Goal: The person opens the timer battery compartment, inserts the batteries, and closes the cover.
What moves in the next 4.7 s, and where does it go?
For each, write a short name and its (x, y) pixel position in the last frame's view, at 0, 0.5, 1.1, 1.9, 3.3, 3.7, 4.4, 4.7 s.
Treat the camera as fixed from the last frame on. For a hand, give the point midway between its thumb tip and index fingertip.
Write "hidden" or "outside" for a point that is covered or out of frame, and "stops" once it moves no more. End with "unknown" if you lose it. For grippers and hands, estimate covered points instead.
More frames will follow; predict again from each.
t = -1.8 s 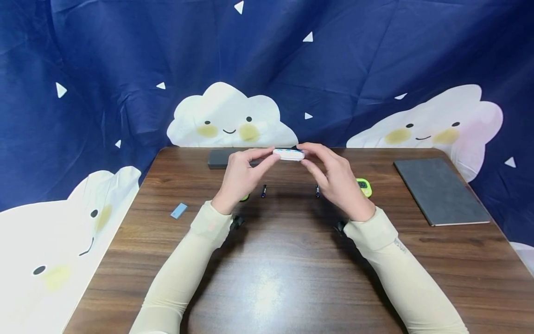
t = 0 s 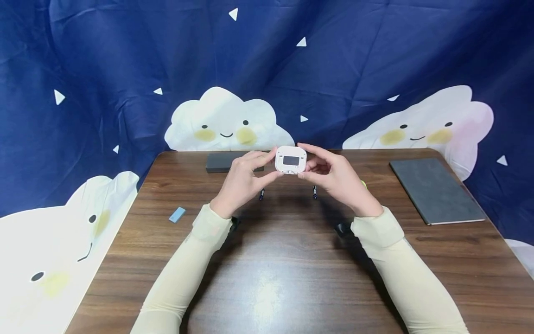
white digital timer: (290, 160) (288, 158) (289, 161) (293, 170) (287, 164) (284, 165) stops
white battery cover: (291, 151) (288, 149) (289, 151) (296, 160) (297, 163) (294, 164) stops
right hand: (305, 161) (305, 160) (307, 163) (310, 171) (301, 166) stops

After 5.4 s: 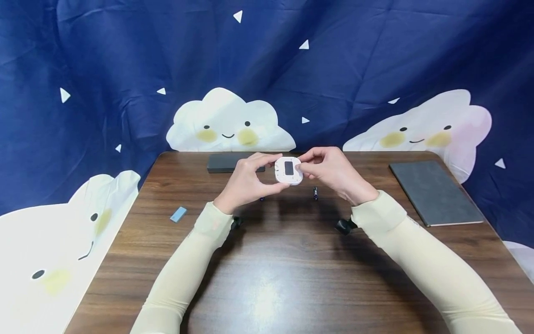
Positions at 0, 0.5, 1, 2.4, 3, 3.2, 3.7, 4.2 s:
white battery cover: (298, 170) (299, 167) (311, 168) (320, 227) stops
small black battery: (315, 194) (315, 194) (315, 194) (315, 194) (315, 194) (315, 193) (314, 193) (311, 181)
left hand: (290, 172) (288, 170) (286, 167) stops
right hand: (303, 166) (303, 164) (317, 165) (327, 224) (325, 200) (322, 191) (320, 193) (317, 181)

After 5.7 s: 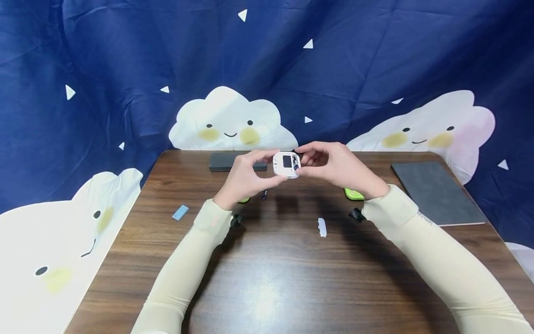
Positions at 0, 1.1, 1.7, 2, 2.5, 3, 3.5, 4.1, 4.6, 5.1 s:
white battery cover: (322, 227) (322, 227) (322, 227) (322, 227) (322, 226) (320, 227) (320, 205) (299, 157) (296, 158) (294, 156)
right hand: (302, 164) (303, 165) (310, 168) (323, 210) (328, 230) (327, 230) (325, 207) (304, 160) (301, 159) (300, 155)

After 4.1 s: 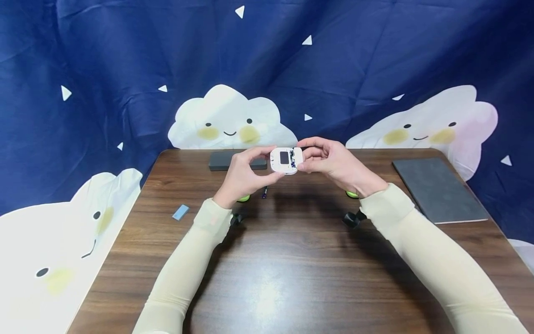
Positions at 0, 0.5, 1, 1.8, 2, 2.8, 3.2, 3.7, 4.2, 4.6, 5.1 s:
white digital timer: (284, 161) (284, 158) (283, 158) (287, 160) (288, 160) (291, 156) (292, 158) (294, 157) (296, 155) (297, 157) (293, 160)
right hand: (303, 159) (301, 157) (300, 154) (305, 155) (305, 155) (306, 161) (307, 158) (310, 158) (311, 156) (314, 154) (311, 159)

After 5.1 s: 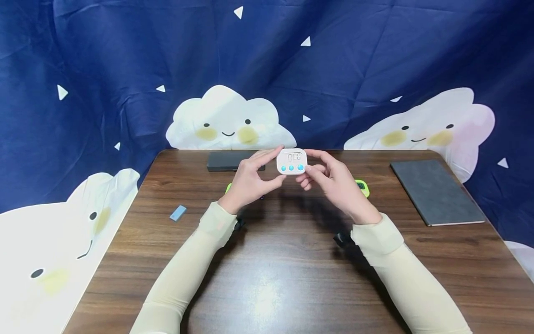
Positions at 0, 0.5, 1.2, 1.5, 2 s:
white digital timer: (291, 161) (295, 168) (304, 181) (304, 187) (302, 188)
left hand: (290, 162) (295, 167) (305, 183) (305, 190) (293, 181)
right hand: (309, 160) (312, 169) (315, 184) (316, 190) (316, 183)

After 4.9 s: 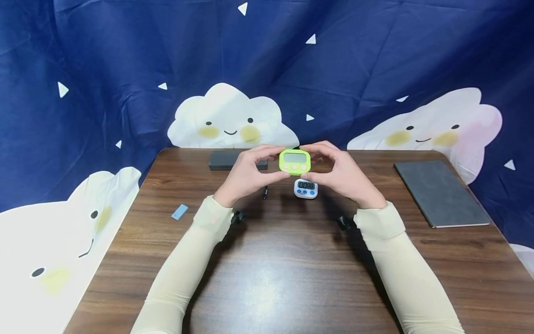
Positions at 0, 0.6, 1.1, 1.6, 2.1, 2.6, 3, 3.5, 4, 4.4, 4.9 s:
left hand: (294, 162) (288, 156) (287, 153) (288, 148) (288, 147) (288, 149) (289, 156) (289, 160) (288, 162) stops
right hand: (306, 163) (307, 152) (308, 149) (306, 151) (309, 149) (310, 149) (309, 152) (307, 162) (307, 162) (306, 162) (312, 168)

